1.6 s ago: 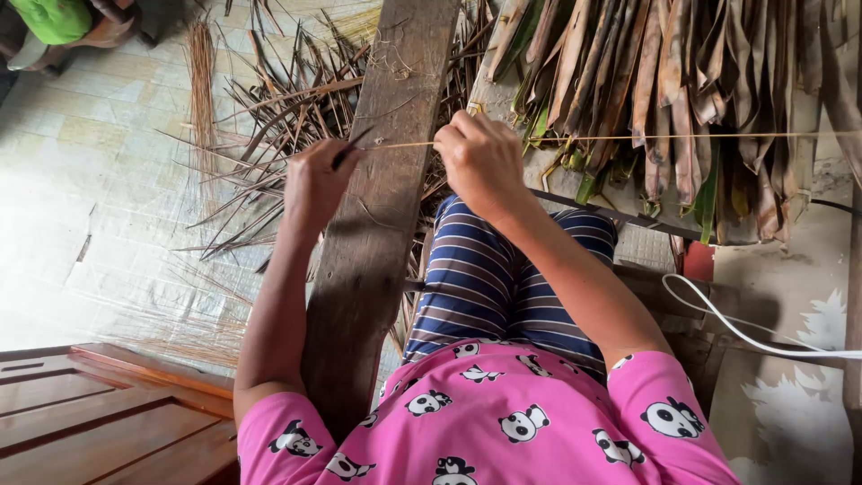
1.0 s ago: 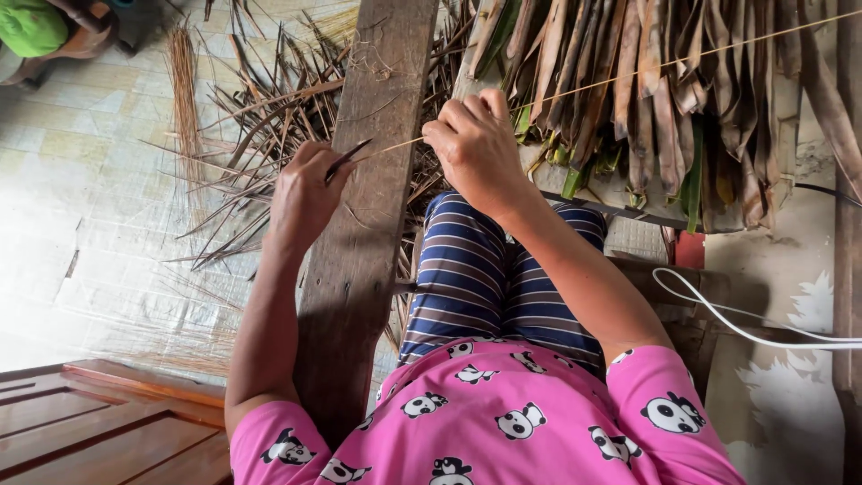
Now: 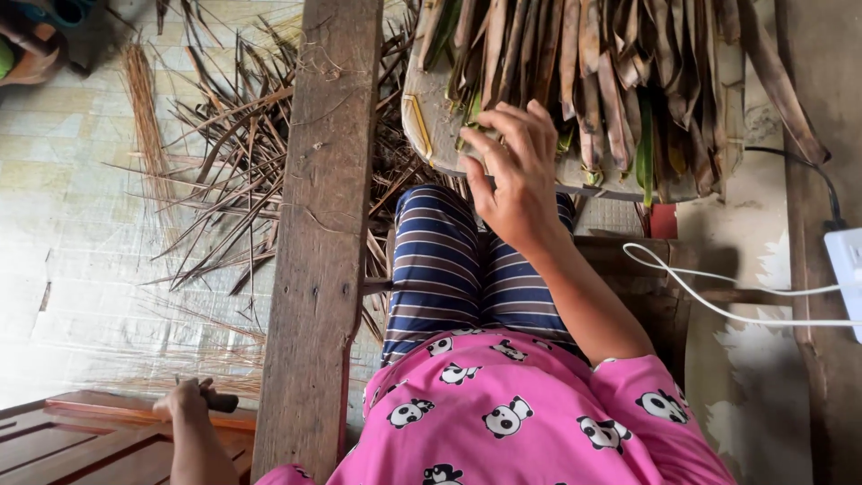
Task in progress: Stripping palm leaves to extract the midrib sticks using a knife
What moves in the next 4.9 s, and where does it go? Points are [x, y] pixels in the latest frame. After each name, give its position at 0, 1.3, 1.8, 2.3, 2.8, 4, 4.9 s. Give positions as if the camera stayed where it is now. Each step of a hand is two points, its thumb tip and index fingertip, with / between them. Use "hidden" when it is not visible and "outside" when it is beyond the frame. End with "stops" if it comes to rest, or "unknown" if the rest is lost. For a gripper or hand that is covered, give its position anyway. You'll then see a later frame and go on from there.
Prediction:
small knife with dark wooden handle: [213, 399] [255, 363] [260, 358] [263, 353] [260, 348] [208, 281] [267, 302]
dried brown palm leaf: hidden [712, 43] [708, 43] [704, 39] [813, 50] [362, 81] [257, 137]
left hand: [147, 410]/[191, 386] [258, 331]/[256, 346] [266, 326]/[266, 336] [268, 321]/[269, 331] [261, 314]/[264, 329] [182, 244]/[199, 234] [278, 276]/[300, 269]
right hand: [462, 155]/[467, 133] [725, 107]/[715, 76] [689, 108]/[696, 95] [690, 108]/[723, 74] [804, 147]/[819, 129] [492, 232]/[487, 215] [406, 238]/[424, 232]

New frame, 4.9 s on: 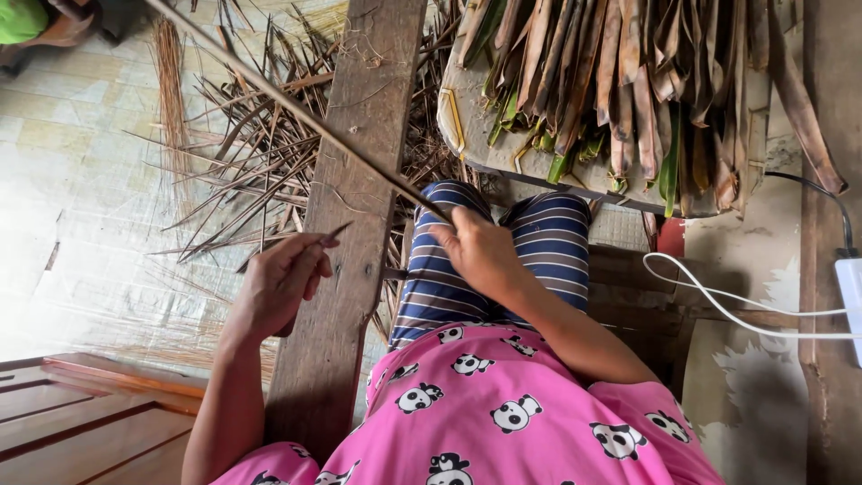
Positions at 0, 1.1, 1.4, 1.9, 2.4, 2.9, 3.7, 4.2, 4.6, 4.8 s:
small knife with dark wooden handle: [302, 275] [385, 197] [388, 191] [388, 192] [379, 180] [302, 136] [162, 85] [43, 60] [299, 195] [379, 219]
dried brown palm leaf: [303, 115] [353, 28] [328, 22] [338, 10] [276, 36] [275, 39] [312, 102] [395, 153] [373, 127] [366, 103]
left hand: [315, 250]/[335, 246] [397, 149]/[408, 141] [399, 150]/[409, 141] [401, 146]/[408, 135] [394, 126]/[398, 124] [310, 83]/[313, 79] [165, 42]/[161, 38] [42, 3]/outside [352, 128]/[359, 134] [427, 161]/[423, 176]
right hand: [436, 229]/[451, 225] [427, 128]/[439, 152] [425, 132]/[441, 147] [432, 144]/[435, 148] [431, 157]/[431, 156] [441, 175]/[443, 178] [588, 256]/[595, 264] [663, 323]/[649, 310] [534, 225]/[521, 225] [483, 189]/[478, 183]

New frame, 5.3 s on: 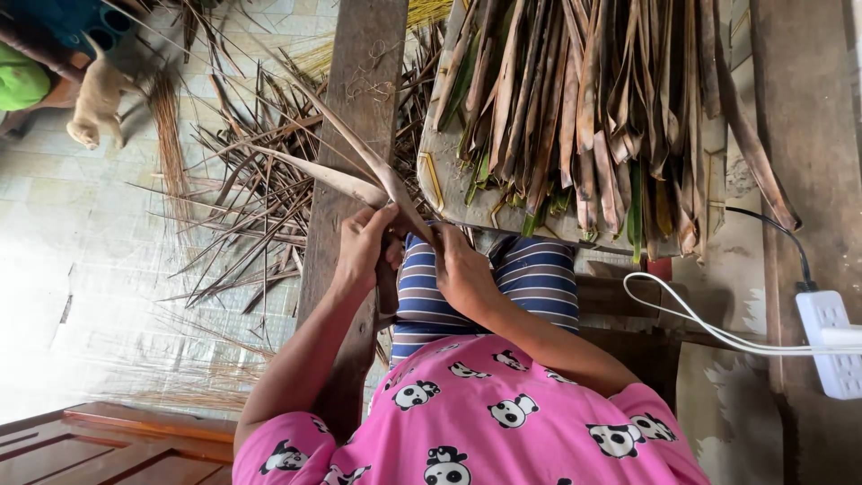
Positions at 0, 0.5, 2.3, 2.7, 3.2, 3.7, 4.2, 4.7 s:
small knife with dark wooden handle: [385, 273] [386, 271] [31, 217] [223, 194] [365, 222] [396, 239] [383, 237] [356, 216]
dried brown palm leaf: [345, 182] [336, 185] [144, 269] [269, 162] hidden hidden hidden hidden
thin palm midrib stick: hidden [348, 121] [587, 65] [499, 91] [387, 134] [368, 123] [372, 156] [371, 166]
left hand: [397, 206]/[395, 223] [401, 214]/[395, 221] outside/[1, 169] [238, 127]/[244, 148] [377, 176]/[390, 173] [413, 203]/[418, 192] [402, 198]/[407, 189] [369, 174]/[373, 165]
right hand: [436, 252]/[433, 232] [403, 245]/[403, 226] [585, 133]/[569, 120] [501, 178]/[487, 170] [448, 196]/[438, 199] [428, 200]/[430, 200] [425, 210]/[422, 219] [453, 236]/[447, 242]

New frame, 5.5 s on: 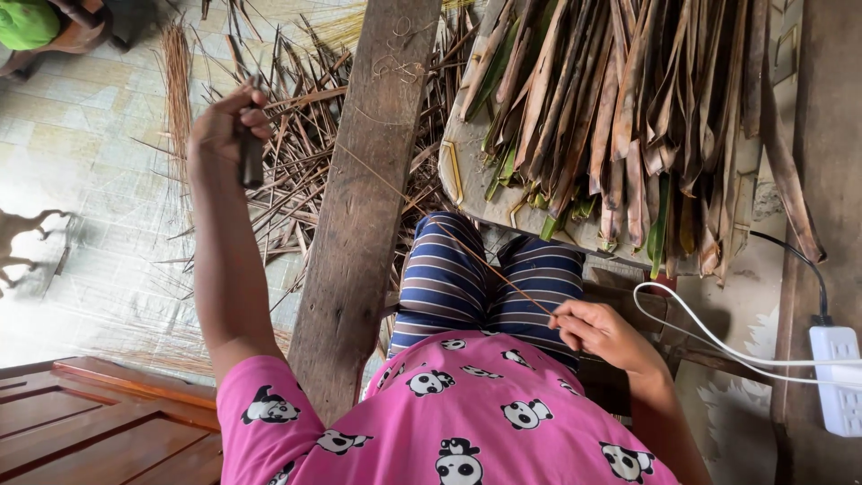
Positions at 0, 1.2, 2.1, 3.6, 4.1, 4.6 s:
small knife with dark wooden handle: [250, 137] [302, 205] [399, 238] [205, 123] [296, 177] [399, 239]
thin palm midrib stick: [401, 197] [410, 172] [383, 148] [426, 234] [431, 172] [399, 102]
left hand: [253, 93]/[258, 77] [300, 156]/[315, 166] [419, 202]/[423, 195] [196, 68]/[198, 58] [290, 192]/[295, 185] [421, 200]/[434, 184]
right hand: [559, 320]/[550, 332] [503, 266]/[495, 265] [458, 238]/[449, 239] [615, 357]/[604, 363] [545, 321]/[535, 323] [461, 223]/[454, 221]

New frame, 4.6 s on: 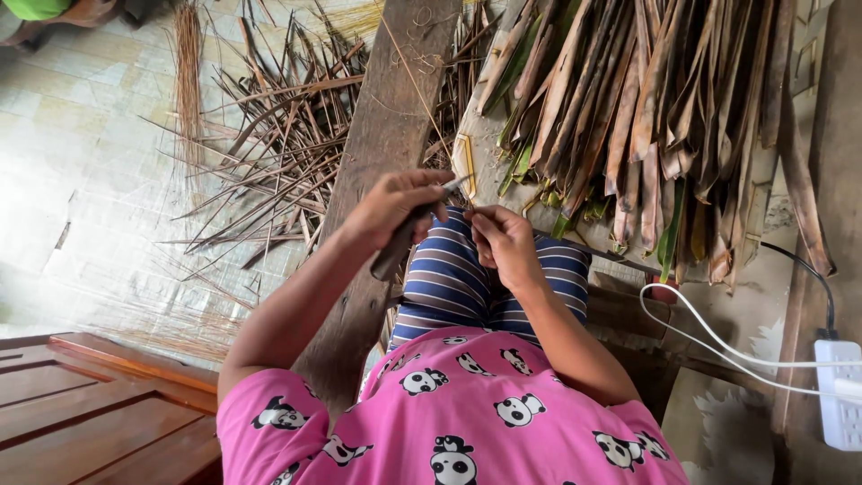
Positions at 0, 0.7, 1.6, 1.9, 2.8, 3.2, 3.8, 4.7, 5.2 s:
small knife with dark wooden handle: [411, 229] [362, 177] [160, 96] [276, 169] [340, 188] [302, 167] [396, 175] [403, 186] [320, 135]
thin palm midrib stick: [418, 92] [402, 133] [511, 229] [614, 116] [520, 165] [531, 148] [578, 178] [596, 190] [600, 204]
left hand: [436, 191]/[448, 177] [382, 127]/[387, 118] [136, 61]/[131, 45] [272, 102]/[278, 107] [332, 132]/[350, 131] [286, 114]/[307, 112] [402, 131]/[410, 117] [415, 145]/[423, 128] [311, 94]/[317, 82]
right hand: [473, 217]/[466, 215] [502, 252]/[493, 253] [607, 347]/[595, 351] [569, 282]/[557, 285] [415, 196]/[414, 203] [476, 139]/[467, 142] [449, 131]/[447, 138] [463, 133]/[459, 136] [451, 159]/[458, 160]

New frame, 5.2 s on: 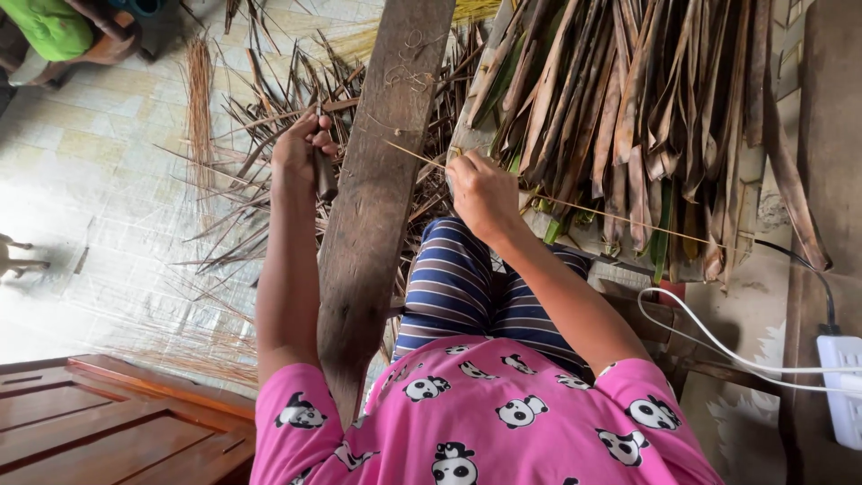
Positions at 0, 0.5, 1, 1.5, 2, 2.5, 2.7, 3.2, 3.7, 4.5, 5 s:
small knife with dark wooden handle: [323, 155] [359, 203] [326, 155] [391, 201] [274, 152] [334, 189] [197, 207] [194, 385] [231, 406] hidden hidden
thin palm midrib stick: [593, 212] [589, 205] [595, 213] [591, 203] [600, 203] [574, 174] [418, 147] [130, 301] hidden hidden hidden
left hand: [314, 117]/[320, 106] [373, 139]/[386, 148] [319, 113]/[323, 103] [406, 154]/[412, 144] [253, 119]/[254, 109] [353, 192]/[350, 187] [231, 202]/[228, 201] [184, 351]/[185, 362] [229, 375]/[209, 392] [287, 344]/[291, 349] [294, 330]/[300, 336]
right hand: [446, 174]/[453, 174] [471, 152]/[474, 156] [463, 168]/[466, 172] [471, 152]/[475, 155] [483, 166]/[489, 170] [439, 179]/[443, 183] [474, 153]/[480, 154] [511, 152]/[522, 140] [520, 194]/[525, 183] [722, 209]/[736, 202] [700, 157]/[708, 155]

